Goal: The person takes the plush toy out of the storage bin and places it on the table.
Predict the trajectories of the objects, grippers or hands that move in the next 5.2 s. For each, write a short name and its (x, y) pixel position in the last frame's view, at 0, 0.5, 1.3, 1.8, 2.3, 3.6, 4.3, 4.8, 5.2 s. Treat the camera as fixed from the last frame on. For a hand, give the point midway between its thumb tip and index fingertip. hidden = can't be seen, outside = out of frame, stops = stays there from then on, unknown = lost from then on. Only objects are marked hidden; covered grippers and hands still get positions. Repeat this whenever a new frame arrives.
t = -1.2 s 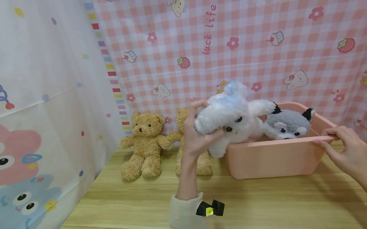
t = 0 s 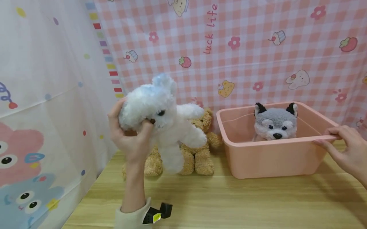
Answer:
white plush teddy bear: (165, 125) (146, 139) (123, 170) (125, 182) (126, 191) (120, 193) stops
left hand: (137, 111) (125, 118) (117, 127) (129, 141) (133, 156) (168, 135) (190, 135) (216, 136) (233, 135)

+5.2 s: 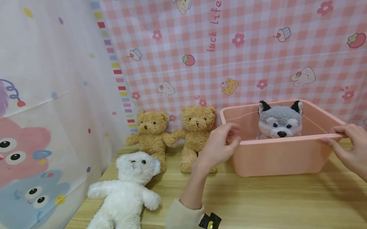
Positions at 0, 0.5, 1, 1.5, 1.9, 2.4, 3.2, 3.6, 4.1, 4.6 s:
gray plush husky dog: (280, 124) (280, 124) (280, 124) (283, 124) (281, 127) (275, 128) (273, 108) (270, 102) (258, 106) (248, 98)
left hand: (237, 134) (252, 133) (259, 130) (271, 119) (275, 120) (267, 124) (264, 118) (259, 121) (249, 122) (235, 117)

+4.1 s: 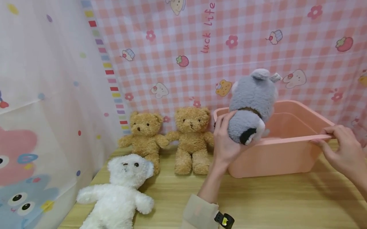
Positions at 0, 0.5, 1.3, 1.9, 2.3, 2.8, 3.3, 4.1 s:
gray plush husky dog: (251, 107) (241, 99) (211, 103) (198, 123) (190, 142) (186, 168) (185, 181) hidden
left hand: (243, 123) (229, 119) (192, 113) (175, 117) (173, 122) (176, 138) (180, 151) unknown

